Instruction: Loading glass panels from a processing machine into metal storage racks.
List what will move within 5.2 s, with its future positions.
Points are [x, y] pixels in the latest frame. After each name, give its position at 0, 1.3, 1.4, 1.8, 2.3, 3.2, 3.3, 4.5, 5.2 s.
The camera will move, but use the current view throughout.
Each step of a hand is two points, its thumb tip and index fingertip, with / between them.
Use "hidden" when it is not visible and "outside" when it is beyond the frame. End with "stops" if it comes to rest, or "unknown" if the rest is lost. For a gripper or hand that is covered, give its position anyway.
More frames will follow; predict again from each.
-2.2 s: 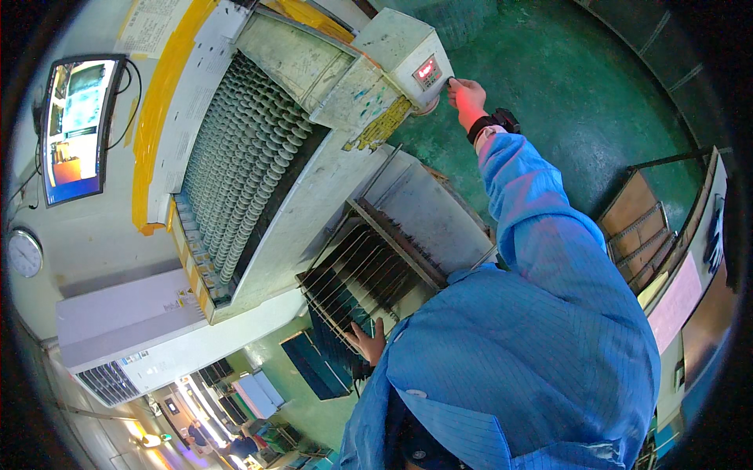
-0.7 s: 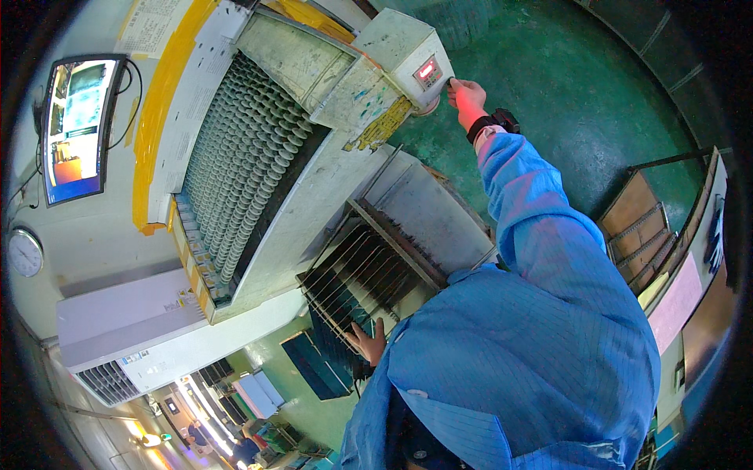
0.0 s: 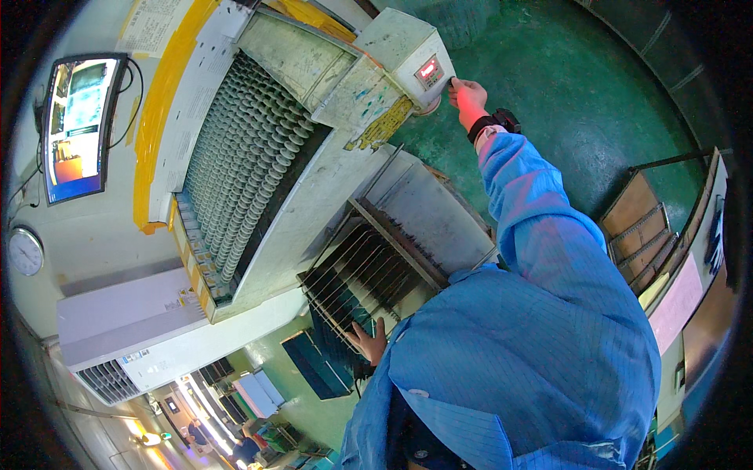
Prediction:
black copper-edged panel: hidden hidden hidden hidden hidden [347, 254] [343, 257] [211, 262] [205, 236]
black copper-edged panel: hidden hidden hidden hidden hidden [352, 260] [348, 263] [234, 202] [232, 164]
right hand: [453, 78]/[453, 82] [453, 78]/[453, 82] [453, 78]/[453, 81] [454, 79]/[455, 83] [429, 115]/[434, 122] [357, 243]/[360, 240] [358, 244]/[360, 242] [257, 151]/[265, 152] [276, 176]/[264, 153]

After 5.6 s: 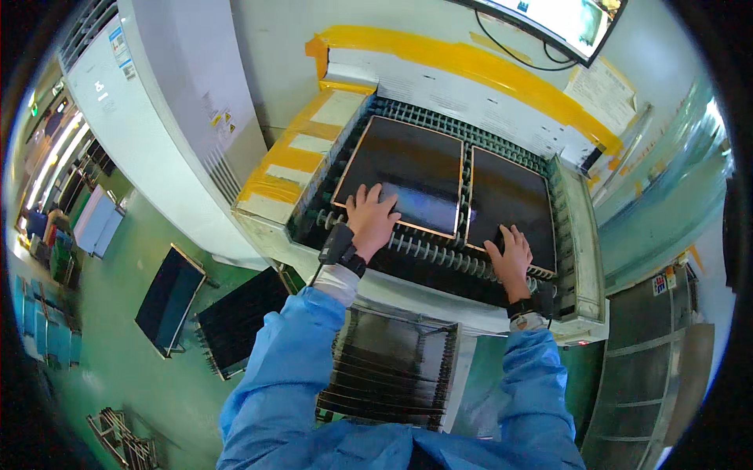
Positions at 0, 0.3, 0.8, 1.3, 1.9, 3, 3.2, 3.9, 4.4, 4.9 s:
black copper-edged panel: [404, 174] [400, 166] [412, 155] stops
black copper-edged panel: [511, 209] [507, 197] stops
black copper-edged panel: hidden hidden hidden [372, 359] [372, 359] [376, 356] [383, 352] [416, 336] [419, 282] [380, 234]
black copper-edged panel: hidden hidden hidden [374, 362] [374, 362] [376, 362] [382, 358] [417, 342] [421, 282] [482, 236]
left hand: [396, 216]/[395, 197] [400, 205]/[397, 186] [398, 285]/[398, 263] [359, 394]/[352, 373] [362, 392]/[358, 369] [365, 396]/[361, 375] [369, 395]/[365, 374] [381, 377]/[364, 353] [342, 335]/[353, 327] [336, 263]/[324, 245]
right hand: [489, 245]/[505, 227] [489, 231]/[504, 214] [443, 303]/[444, 286] [401, 378]/[398, 366] [411, 365]/[411, 357] [412, 365]/[416, 363] [423, 362]/[423, 359] [491, 338]/[495, 327] [486, 281]/[479, 275] [532, 261]/[538, 254]

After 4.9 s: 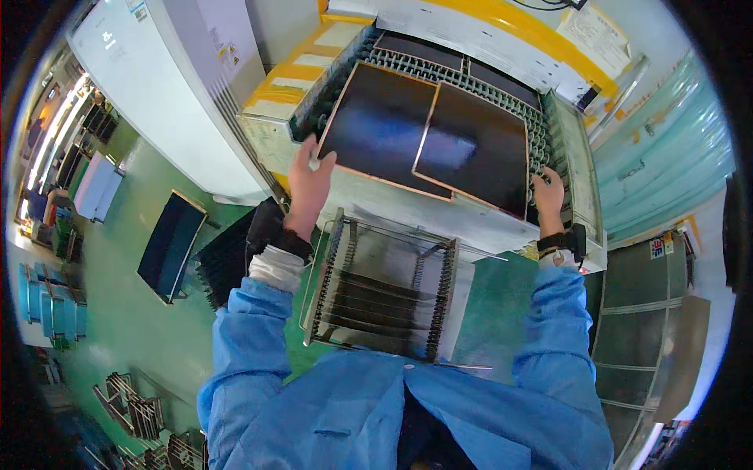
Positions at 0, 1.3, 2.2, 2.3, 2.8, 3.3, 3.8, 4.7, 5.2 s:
black copper-edged panel: [376, 127] [398, 89] [357, 63] stops
black copper-edged panel: [476, 148] [499, 125] [495, 115] [495, 115] [495, 115] [495, 115] [495, 115] hidden hidden
black copper-edged panel: hidden hidden [361, 287] [361, 287] [369, 285] [398, 217] [194, 258] [220, 325] [220, 325]
black copper-edged panel: hidden hidden [358, 298] [358, 298] [368, 296] [393, 217] [197, 259] [222, 324] [222, 325]
left hand: [334, 156]/[323, 141] [405, 133]/[400, 111] [294, 330]/[289, 325] [295, 337]/[290, 332] [306, 325]/[300, 319] [323, 285]/[315, 273] [192, 341]/[200, 319] [205, 374]/[214, 359] [205, 377]/[212, 362]
right hand: [527, 177]/[533, 171] [509, 174]/[520, 163] [396, 297]/[393, 288] [394, 297]/[392, 289] [418, 296]/[425, 294] [473, 236]/[482, 243] [280, 228]/[275, 235] [255, 288]/[256, 293] [257, 283]/[257, 289]

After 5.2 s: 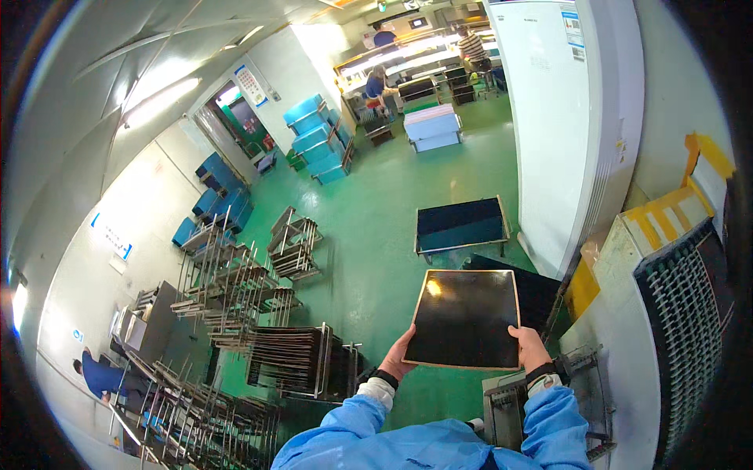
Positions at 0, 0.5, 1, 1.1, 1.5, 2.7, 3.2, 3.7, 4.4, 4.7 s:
black copper-edged panel: [466, 317] [470, 323] [482, 267] [487, 282] [507, 311] [628, 326] [686, 329] [692, 321] [705, 302] hidden
black copper-edged panel: [466, 318] [470, 324] [482, 268] [487, 283] [509, 312] [642, 358] hidden hidden hidden hidden
left hand: [413, 324]/[429, 325] [416, 329]/[432, 329] [415, 301]/[432, 295] [423, 312]/[440, 305] [446, 328]/[462, 327] [592, 337]/[603, 339] [646, 314]/[657, 293] [657, 363]/[670, 340] [679, 333]/[688, 313] unknown
right hand: [510, 326]/[505, 328] [513, 330]/[509, 333] [531, 304]/[526, 304] [535, 316]/[530, 316] [554, 343]/[550, 339] [649, 418]/[643, 411] unknown

